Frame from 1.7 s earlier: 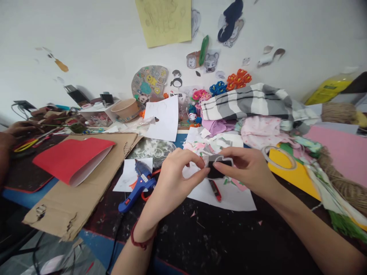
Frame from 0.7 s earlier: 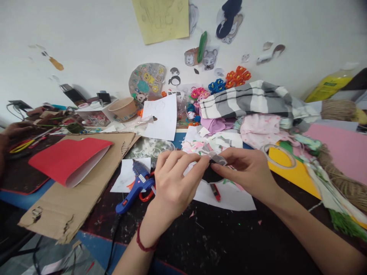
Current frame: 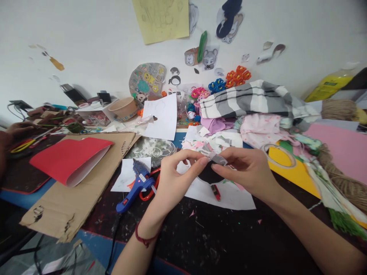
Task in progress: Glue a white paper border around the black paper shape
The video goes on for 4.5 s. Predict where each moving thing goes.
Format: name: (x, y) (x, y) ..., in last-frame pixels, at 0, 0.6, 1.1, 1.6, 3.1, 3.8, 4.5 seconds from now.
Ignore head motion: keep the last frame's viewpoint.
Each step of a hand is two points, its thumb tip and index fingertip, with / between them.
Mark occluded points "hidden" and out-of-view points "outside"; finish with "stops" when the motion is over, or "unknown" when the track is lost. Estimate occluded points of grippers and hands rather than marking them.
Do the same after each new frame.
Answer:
black paper shape with white border: (211, 168) (212, 168) (212, 169) (211, 169) (210, 154) (212, 150) (208, 146)
left hand: (207, 159)/(207, 163) (213, 168)/(208, 164) (209, 165)/(208, 162) (208, 159)/(210, 162) (208, 133)/(210, 144) (213, 143)/(205, 153) (126, 197)/(117, 191)
right hand: (213, 166)/(214, 166) (212, 167)/(213, 169) (212, 167)/(213, 168) (212, 166)/(218, 170) (219, 153)/(221, 156) (223, 146)/(225, 155) (220, 146)/(219, 154)

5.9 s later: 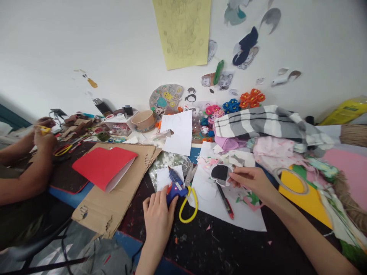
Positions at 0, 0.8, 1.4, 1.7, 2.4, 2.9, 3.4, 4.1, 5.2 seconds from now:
black paper shape with white border: (220, 174) (145, 235) (142, 231) (162, 239) (244, 166) (248, 151) (282, 95) (279, 95) (282, 99)
left hand: (174, 196)/(170, 187) (160, 169)/(159, 171) (164, 156)/(163, 158) (165, 171)/(166, 171) (244, 216)/(246, 214) (245, 186)/(245, 188) (265, 111)/(264, 114) (270, 114)/(271, 115) (265, 113)/(270, 115)
right hand: (229, 174)/(229, 181) (157, 236)/(153, 226) (148, 228)/(147, 224) (176, 238)/(173, 238) (257, 169)/(249, 175) (264, 155)/(255, 161) (299, 99)/(294, 104) (280, 108)/(277, 123) (273, 116)/(273, 119)

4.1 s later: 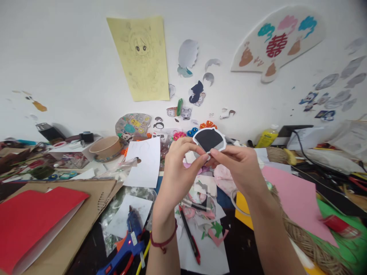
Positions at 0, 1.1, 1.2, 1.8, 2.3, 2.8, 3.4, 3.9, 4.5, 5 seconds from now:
black paper shape with white border: (209, 141) (211, 143) (211, 143) (219, 138) (219, 138) (218, 138) (224, 134) (226, 134) (233, 140) (241, 144)
left hand: (205, 155)/(205, 156) (203, 153)/(204, 156) (202, 152)/(205, 155) (207, 155)/(205, 157) (204, 153)/(204, 157) (205, 153)/(205, 157) (213, 151)/(212, 147) (211, 152)/(215, 155) (224, 174)/(232, 167) (237, 180)/(245, 172)
right hand: (211, 151)/(211, 162) (208, 156)/(208, 159) (208, 156)/(208, 157) (214, 152)/(215, 154) (216, 150)/(214, 156) (215, 149)/(214, 155) (220, 145)/(217, 152) (221, 145)/(219, 153) (235, 147)/(239, 162) (248, 153)/(257, 171)

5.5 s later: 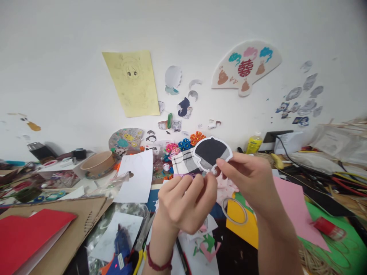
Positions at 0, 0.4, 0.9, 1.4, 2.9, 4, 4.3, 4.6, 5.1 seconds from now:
black paper shape with white border: (212, 154) (212, 153) (212, 153) (211, 153) (215, 146) (212, 149) (212, 150) (211, 151) (214, 154)
left hand: (204, 185)/(214, 177) (204, 184)/(213, 176) (205, 184)/(213, 176) (205, 184)/(212, 176) (201, 168)/(200, 171) (204, 167)/(199, 177) (204, 167)/(200, 175) (204, 169)/(203, 180) (205, 170)/(205, 182)
right hand: (217, 160)/(223, 176) (217, 160)/(221, 175) (217, 162)/(225, 178) (216, 161)/(226, 178) (211, 161)/(212, 166) (210, 161)/(216, 178) (210, 162)/(216, 178) (210, 163)/(218, 178) (207, 168)/(211, 176)

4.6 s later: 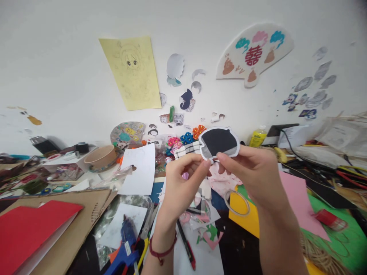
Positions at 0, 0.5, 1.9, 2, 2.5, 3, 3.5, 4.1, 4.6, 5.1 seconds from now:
black paper shape with white border: (219, 143) (222, 146) (230, 141) (230, 141) (227, 142) (223, 144) (224, 146) (224, 150) (224, 152) (227, 147)
left hand: (211, 161)/(210, 172) (212, 163)/(212, 174) (213, 161)/(213, 159) (214, 161)/(214, 159) (210, 159)/(210, 163) (213, 161)/(211, 169) (214, 163)/(210, 171) (214, 166)/(212, 178) (213, 169)/(211, 179) (216, 164)/(213, 173)
right hand: (218, 155)/(225, 171) (215, 161)/(219, 169) (219, 153)/(225, 165) (219, 153)/(225, 166) (217, 156)/(223, 168) (218, 156)/(226, 173) (217, 159)/(224, 173) (218, 165)/(224, 174) (219, 164)/(227, 176) (219, 161)/(224, 173)

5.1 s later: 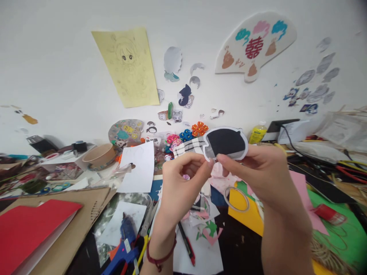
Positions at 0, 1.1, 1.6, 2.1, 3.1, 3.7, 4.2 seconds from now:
left hand: (214, 161)/(211, 170) (210, 157)/(208, 164) (209, 156)/(207, 162) (209, 157)/(208, 164) (209, 157)/(209, 168) (209, 159)/(209, 164) (205, 166)/(214, 162)

